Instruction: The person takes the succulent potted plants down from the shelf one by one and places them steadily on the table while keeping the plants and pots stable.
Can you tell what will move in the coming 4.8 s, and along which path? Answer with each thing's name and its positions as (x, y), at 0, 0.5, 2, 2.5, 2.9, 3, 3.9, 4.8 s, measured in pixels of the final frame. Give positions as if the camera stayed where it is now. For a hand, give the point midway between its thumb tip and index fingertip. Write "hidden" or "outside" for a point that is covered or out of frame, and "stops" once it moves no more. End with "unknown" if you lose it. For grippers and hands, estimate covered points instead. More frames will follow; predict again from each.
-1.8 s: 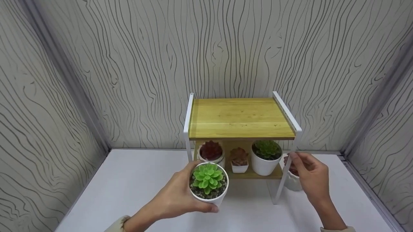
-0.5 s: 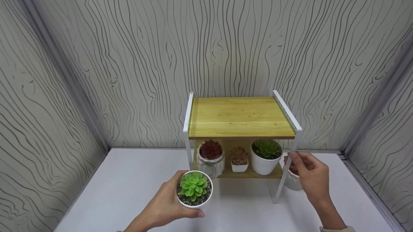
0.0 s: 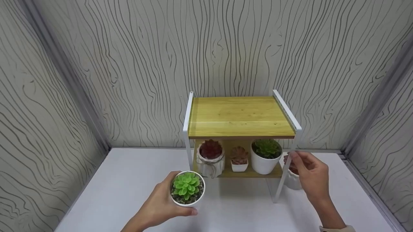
green succulent in round white pot: (188, 189) (180, 187) (169, 173) (171, 169) (175, 169) (176, 168) (178, 170) (179, 170)
left hand: (197, 196) (189, 194) (176, 178) (178, 175) (182, 174) (183, 174) (185, 176) (185, 176)

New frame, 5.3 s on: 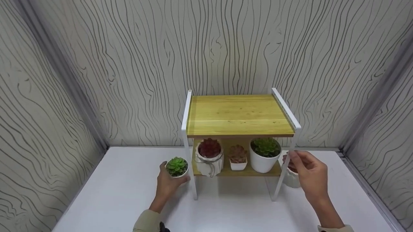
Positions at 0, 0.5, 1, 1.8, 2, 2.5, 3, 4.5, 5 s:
left hand: (182, 174) (180, 173) (180, 174) (188, 173) (190, 172) (194, 170) (193, 163) (195, 160) (197, 160)
right hand: (294, 159) (294, 158) (294, 159) (294, 158) (295, 158) (303, 158) (298, 161) (277, 163) (275, 161)

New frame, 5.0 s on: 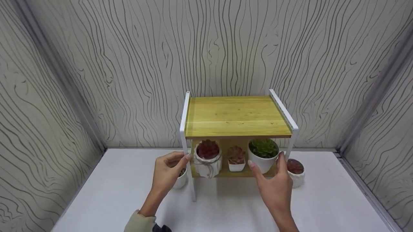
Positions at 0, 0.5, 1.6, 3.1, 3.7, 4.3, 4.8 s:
right hand: (273, 161) (271, 158) (271, 153) (268, 154) (267, 156) (268, 157) (269, 160)

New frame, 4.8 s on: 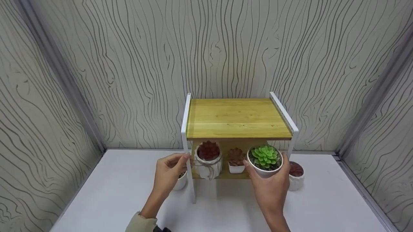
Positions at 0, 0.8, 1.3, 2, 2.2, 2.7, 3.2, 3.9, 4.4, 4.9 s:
green succulent in round white pot: (265, 161) (270, 168) (286, 174) (305, 178) (309, 179) (314, 181) (313, 184) (309, 190) (306, 194) (304, 197)
right hand: (269, 162) (274, 169) (290, 175) (307, 180) (311, 181) (316, 182) (317, 186) (313, 191) (312, 195) (309, 197)

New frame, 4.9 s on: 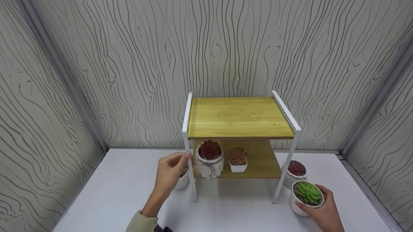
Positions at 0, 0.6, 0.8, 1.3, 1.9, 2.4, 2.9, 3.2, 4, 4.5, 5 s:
left hand: (196, 161) (196, 161) (197, 161) (196, 161) (196, 160) (191, 156) (199, 160) (215, 164) (249, 171) (246, 172) (244, 168)
right hand: (312, 197) (312, 197) (313, 196) (314, 193) (316, 189) (312, 180) (301, 172) (296, 166) (294, 155) stops

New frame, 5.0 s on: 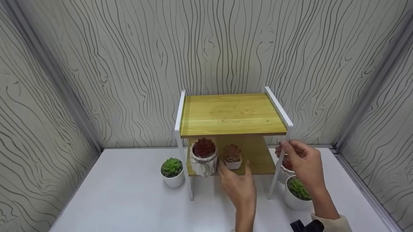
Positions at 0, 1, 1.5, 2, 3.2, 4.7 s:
pink succulent in small square white pot: (232, 157) (232, 157) (234, 157) (238, 158) (220, 160) (175, 164)
left hand: (238, 165) (238, 163) (240, 164) (243, 164) (228, 167) (183, 170)

